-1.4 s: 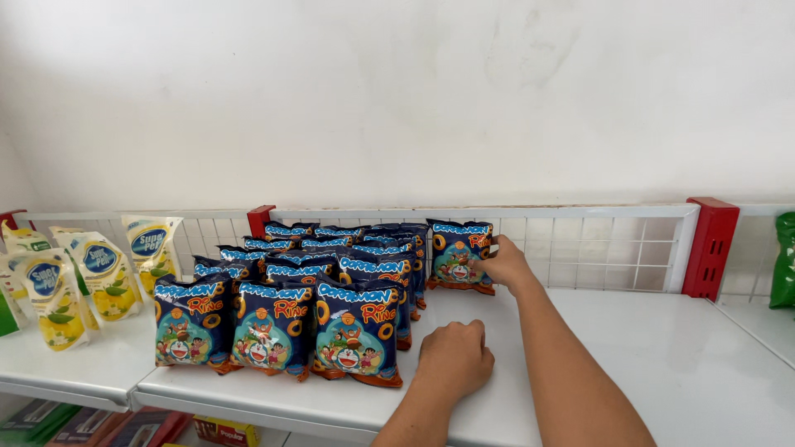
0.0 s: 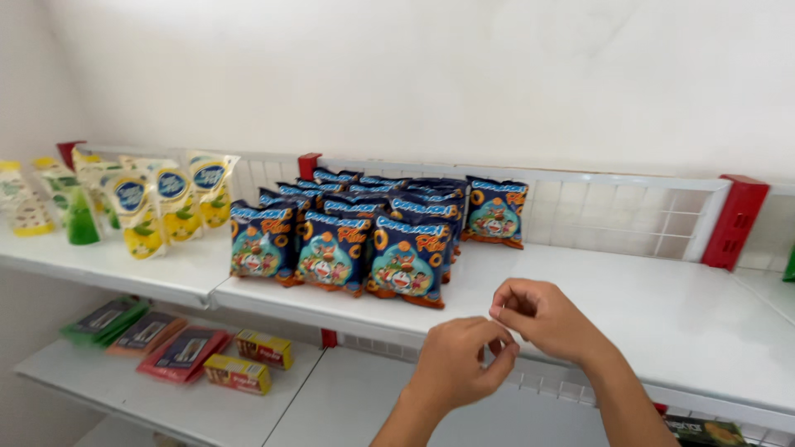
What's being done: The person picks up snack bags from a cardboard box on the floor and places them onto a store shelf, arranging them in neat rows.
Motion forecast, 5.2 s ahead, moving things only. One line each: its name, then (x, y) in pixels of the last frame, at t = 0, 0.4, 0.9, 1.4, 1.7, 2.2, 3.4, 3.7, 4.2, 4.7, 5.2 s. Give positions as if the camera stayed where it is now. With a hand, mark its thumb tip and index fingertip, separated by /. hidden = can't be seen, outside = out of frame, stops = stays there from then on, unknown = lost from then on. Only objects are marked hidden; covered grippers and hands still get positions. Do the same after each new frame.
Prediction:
left hand: (505, 348)/(500, 353) outside outside outside outside outside outside outside outside outside outside
right hand: (493, 313)/(499, 323) outside outside outside outside outside outside outside outside outside outside

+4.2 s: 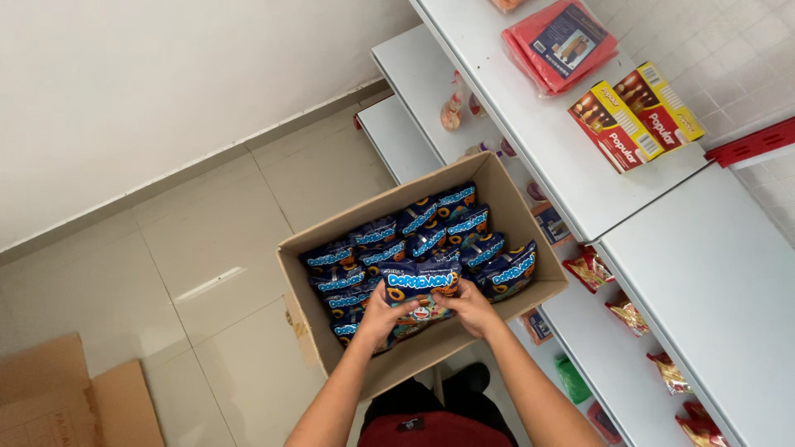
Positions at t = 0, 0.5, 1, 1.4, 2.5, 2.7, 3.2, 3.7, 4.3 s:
blue Doraemon snack bag: (420, 289) (428, 269) (423, 257) (424, 259) (428, 263) (440, 273) (550, 295) outside outside
left hand: (424, 307)/(406, 284) (407, 277)/(411, 261) (413, 282)/(394, 254) (416, 286)/(393, 251) (439, 281)/(416, 259) (432, 282)/(426, 273) (532, 309)/(496, 267) outside unknown
right hand: (427, 297)/(431, 284) (417, 290)/(436, 258) (444, 272)/(438, 257) (435, 280)/(438, 262) (437, 291)/(436, 282) (471, 287)/(489, 250) (594, 350)/(599, 312) outside outside

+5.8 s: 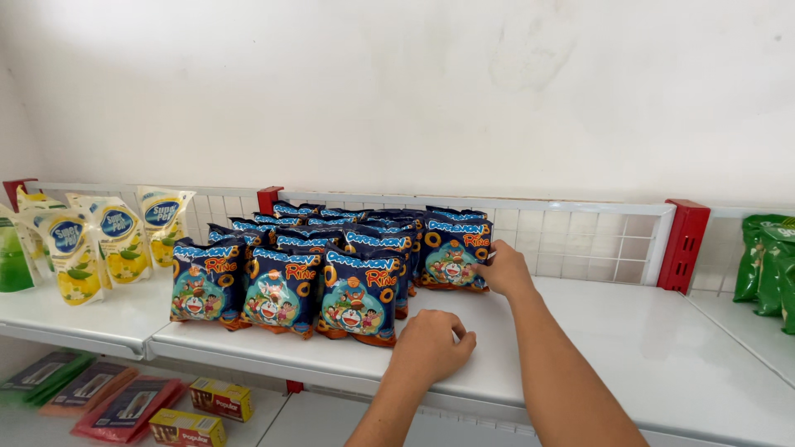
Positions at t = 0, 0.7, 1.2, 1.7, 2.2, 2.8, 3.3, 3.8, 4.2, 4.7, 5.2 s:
left hand: (472, 333)/(464, 341) (471, 331)/(462, 339) (427, 387)/(425, 398) outside outside outside outside outside outside outside outside
right hand: (472, 266)/(485, 254) (486, 278)/(496, 264) (444, 346)/(454, 361) outside outside outside outside outside outside outside outside

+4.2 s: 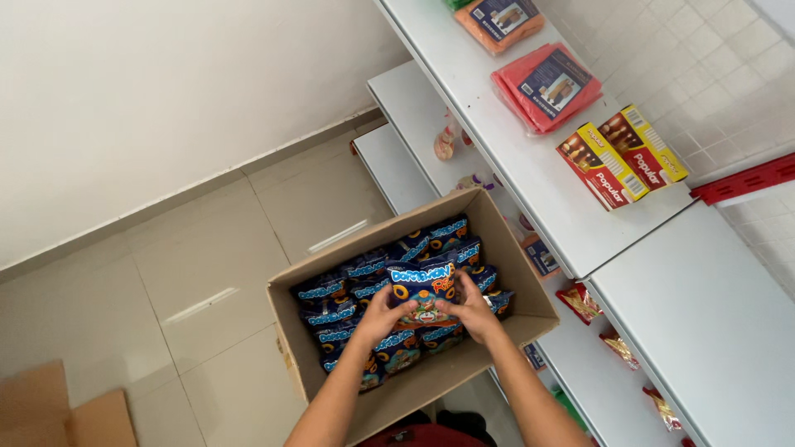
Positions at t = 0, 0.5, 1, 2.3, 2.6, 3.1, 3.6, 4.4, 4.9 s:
blue Doraemon snack bag: (422, 293) (429, 295) (422, 283) (436, 284) (436, 283) (426, 304) (482, 346) outside outside
left hand: (422, 307)/(414, 291) (427, 314)/(417, 296) (435, 298)/(405, 278) (429, 314)/(409, 279) (422, 300)/(405, 279) (435, 315)/(419, 293) (474, 350)/(456, 311) outside outside
right hand: (437, 306)/(446, 275) (442, 314)/(451, 275) (426, 315)/(440, 282) (445, 313)/(445, 286) (430, 309)/(456, 274) (442, 307)/(458, 272) (493, 340)/(501, 309) outside outside

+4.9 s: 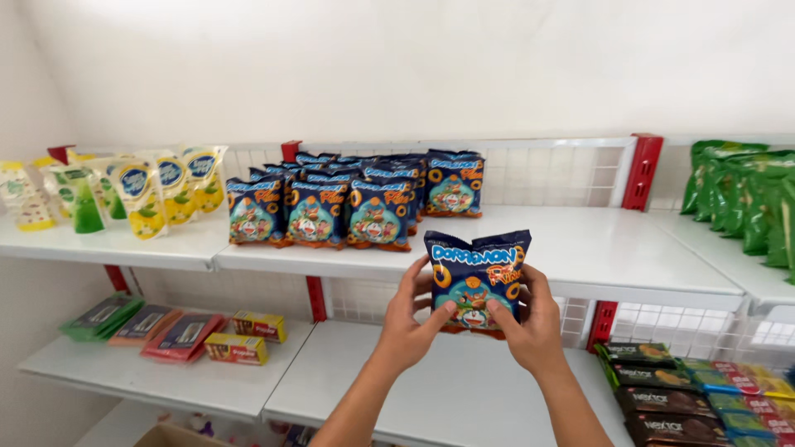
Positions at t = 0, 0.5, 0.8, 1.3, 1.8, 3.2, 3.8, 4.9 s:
blue Doraemon snack bag: (476, 282) (476, 208) (468, 198) (451, 192) (453, 191) hidden hidden hidden
left hand: (454, 303)/(432, 257) (471, 228)/(443, 193) (476, 233)/(456, 205) (469, 234)/(450, 214) (471, 228)/(454, 210) outside outside outside
right hand: (492, 301)/(510, 268) (487, 222)/(499, 198) (472, 204)/(491, 190) (460, 201)/(475, 200) (465, 207)/(474, 203) outside outside outside

